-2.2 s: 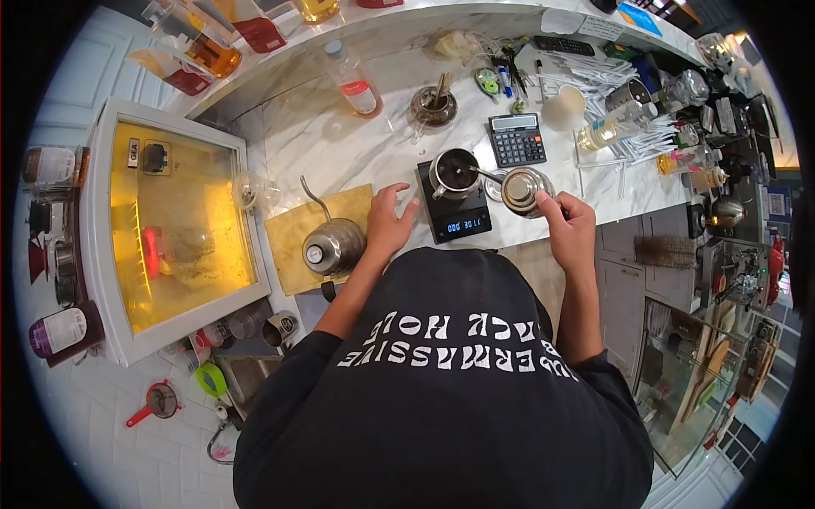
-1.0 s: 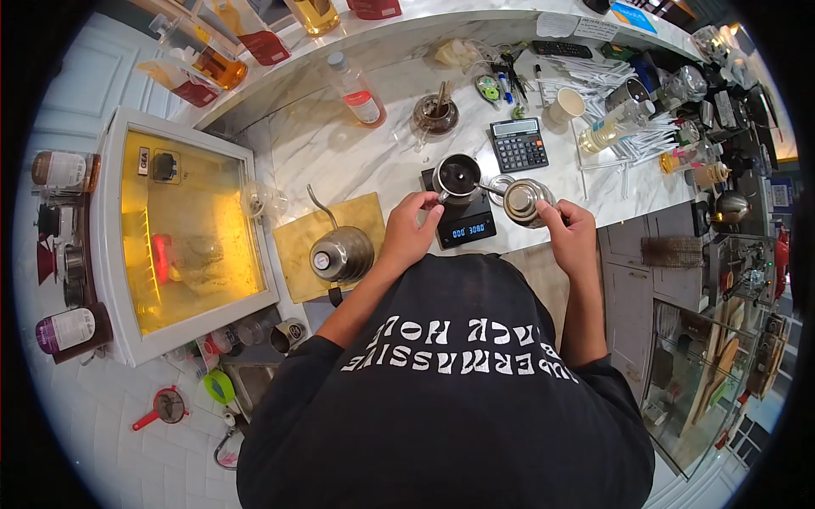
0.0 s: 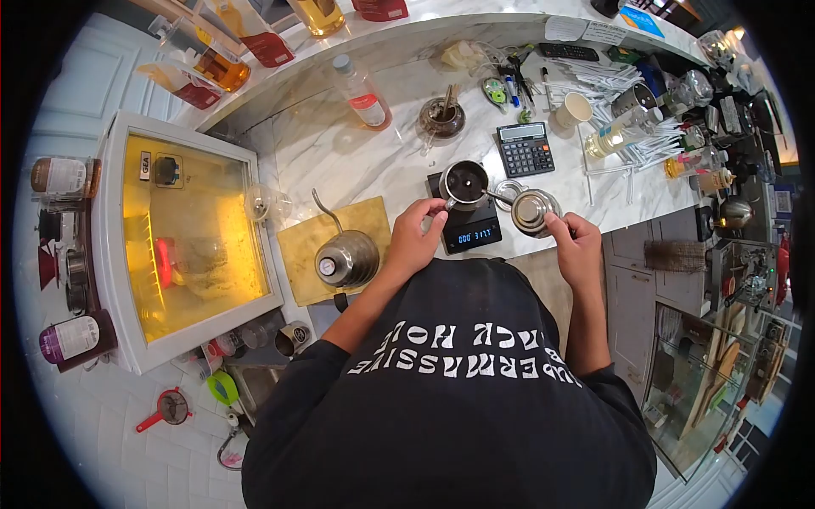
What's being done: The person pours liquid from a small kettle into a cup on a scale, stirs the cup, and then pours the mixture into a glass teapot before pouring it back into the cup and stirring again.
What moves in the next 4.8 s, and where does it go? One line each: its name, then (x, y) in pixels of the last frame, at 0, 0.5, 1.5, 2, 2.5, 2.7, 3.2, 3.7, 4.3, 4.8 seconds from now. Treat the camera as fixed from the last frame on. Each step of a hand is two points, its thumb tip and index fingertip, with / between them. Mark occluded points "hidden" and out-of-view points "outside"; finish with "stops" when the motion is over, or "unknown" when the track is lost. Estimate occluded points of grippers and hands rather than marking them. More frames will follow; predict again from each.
small steel gooseneck kettle: (534, 211) (530, 214) (530, 198) (532, 200) (536, 200) (526, 197) (531, 192) (532, 198) (530, 201) (536, 197)
right hand: (548, 213)/(551, 233) (546, 216)/(551, 238) (544, 201)/(550, 223) (544, 202)/(551, 225) (550, 204)/(556, 225) (541, 198)/(546, 218) (544, 193)/(547, 212) (544, 199)/(547, 216) (545, 202)/(553, 222) (549, 197)/(557, 218)

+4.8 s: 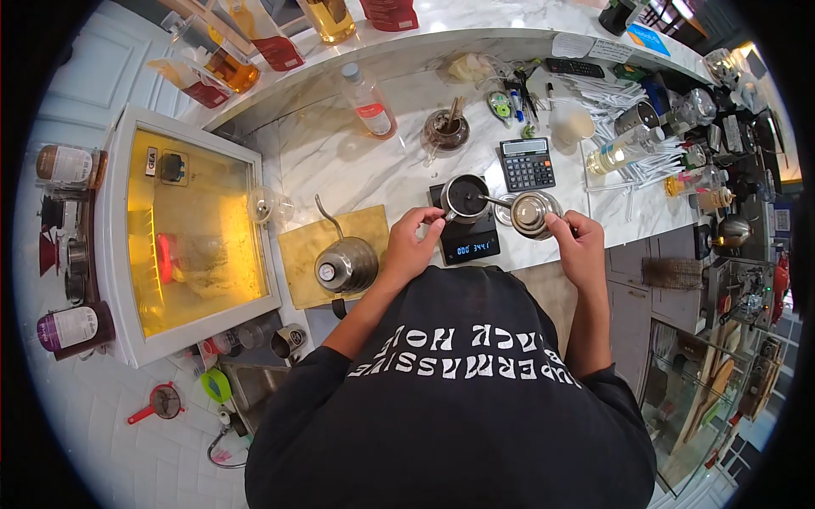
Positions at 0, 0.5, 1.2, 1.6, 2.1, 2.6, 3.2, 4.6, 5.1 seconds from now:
right hand: (548, 214)/(554, 235) (552, 213)/(559, 237) (556, 213)/(563, 238) (561, 222)/(568, 246) (565, 217)/(571, 242) (562, 214)/(569, 241) (561, 212)/(567, 238) (554, 214)/(558, 238) (559, 218)/(563, 245)

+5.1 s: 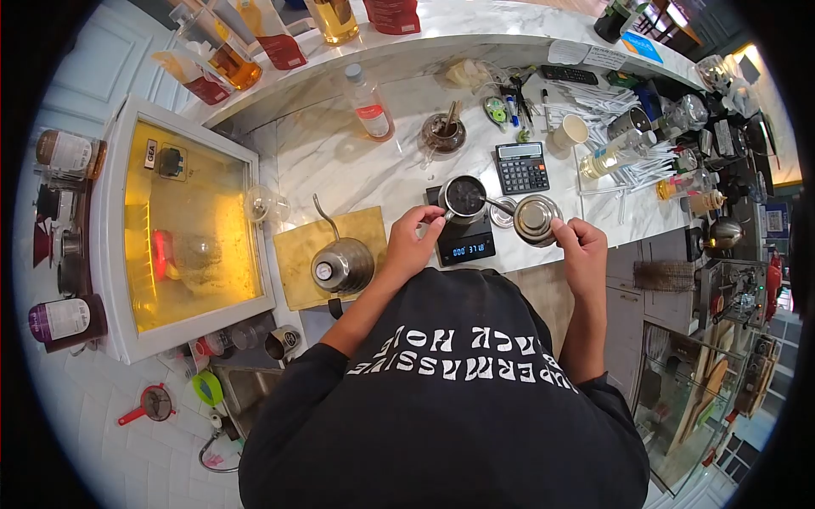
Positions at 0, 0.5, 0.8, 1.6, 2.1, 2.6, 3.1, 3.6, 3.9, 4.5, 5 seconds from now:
right hand: (555, 217)/(559, 243) (555, 223)/(559, 248) (555, 215)/(559, 241) (553, 219)/(559, 245) (548, 215)/(550, 240) (539, 220)/(546, 246) (539, 220)/(546, 246) (545, 219)/(551, 243) (539, 215)/(544, 238) stops

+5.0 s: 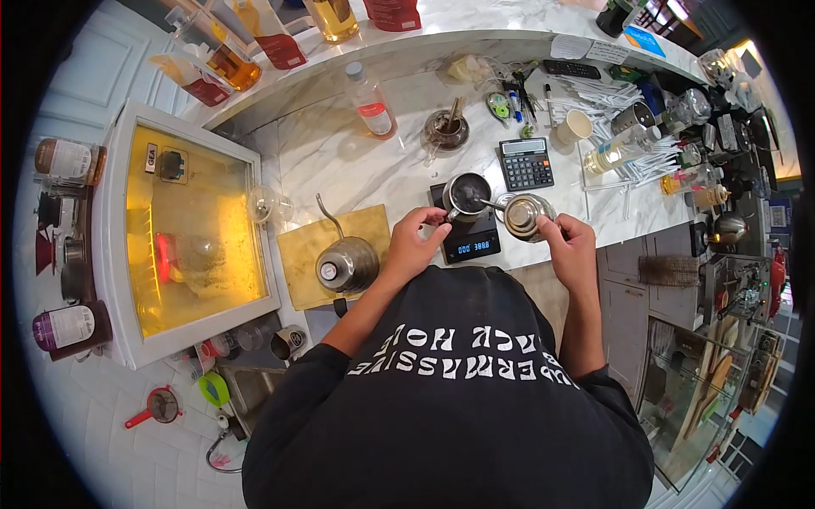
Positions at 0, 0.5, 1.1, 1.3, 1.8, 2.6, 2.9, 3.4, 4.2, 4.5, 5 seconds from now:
small steel gooseneck kettle: (527, 216) (539, 210) (540, 209) (530, 215) (540, 212) (534, 217) (533, 209) (533, 213) (549, 248) (557, 269) (526, 296)
right hand: (541, 216)/(546, 236) (552, 208)/(559, 233) (553, 206)/(559, 230) (545, 212)/(553, 236) (555, 209)/(562, 235) (549, 214)/(554, 238) (550, 207)/(553, 232) (555, 207)/(553, 229) (582, 246)/(576, 265) (578, 275)/(573, 293) (543, 299)/(540, 315)

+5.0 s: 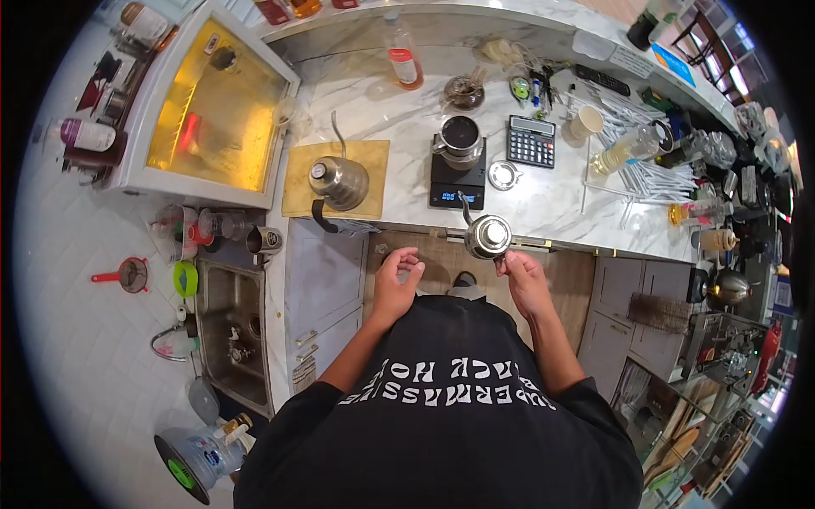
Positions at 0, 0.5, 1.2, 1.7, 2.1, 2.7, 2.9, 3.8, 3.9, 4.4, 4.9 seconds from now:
small steel gooseneck kettle: (488, 237) (349, 195) (286, 174) (298, 174) stops
left hand: (419, 262)/(414, 248) (301, 241)/(301, 235) (242, 262)/(243, 258) (243, 261)/(244, 257) (246, 258)/(247, 253) (251, 258)/(252, 253) (249, 253)/(250, 249) (366, 171)/(358, 159) (383, 162)/(375, 151) (426, 106)/(420, 103) (451, 101)/(444, 106)
right hand: (507, 251)/(500, 268) (367, 216)/(362, 232) (287, 188)/(283, 197) (298, 185)/(294, 194) (300, 187)/(296, 195) (293, 192)/(301, 191) (275, 199)/(287, 197) (525, 106)/(520, 104) (533, 106)/(528, 105) (506, 88)/(511, 89) (471, 71)/(480, 67)

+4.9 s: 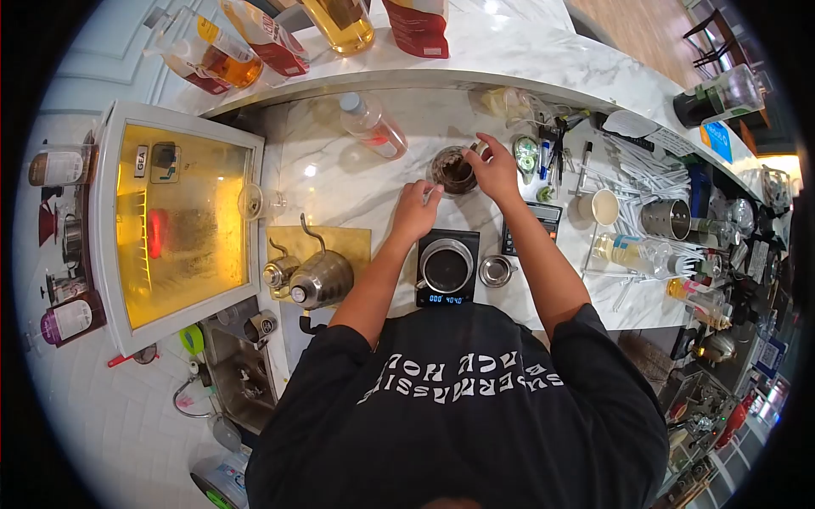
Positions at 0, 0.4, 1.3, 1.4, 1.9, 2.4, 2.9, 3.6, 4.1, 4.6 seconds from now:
glass teapot: (453, 169) (452, 174) (419, 292) (416, 317) (412, 348) (411, 353) (390, 319) (398, 262) (371, 252) (371, 333)
metal spoon: (470, 153) (470, 175) (456, 359) (454, 383) (448, 411) (449, 414) (443, 354) (491, 309) (499, 326) (398, 390)
left hand: (439, 187)/(432, 186) (438, 187)/(439, 195) (390, 343)/(380, 337) (391, 368)/(379, 358) (397, 404)/(375, 386) (399, 407)/(377, 390) (379, 363)/(363, 362) (371, 293)/(365, 297) (348, 288)/(342, 290) (339, 373)/(328, 348)
right hand: (465, 149)/(478, 136) (472, 176)/(471, 169) (468, 386)/(470, 391) (470, 413)/(470, 420) (466, 441)/(463, 450) (465, 435)/(462, 443) (463, 363)/(452, 349) (527, 325)/(518, 308) (515, 356)/(515, 352) (408, 409)/(403, 418)

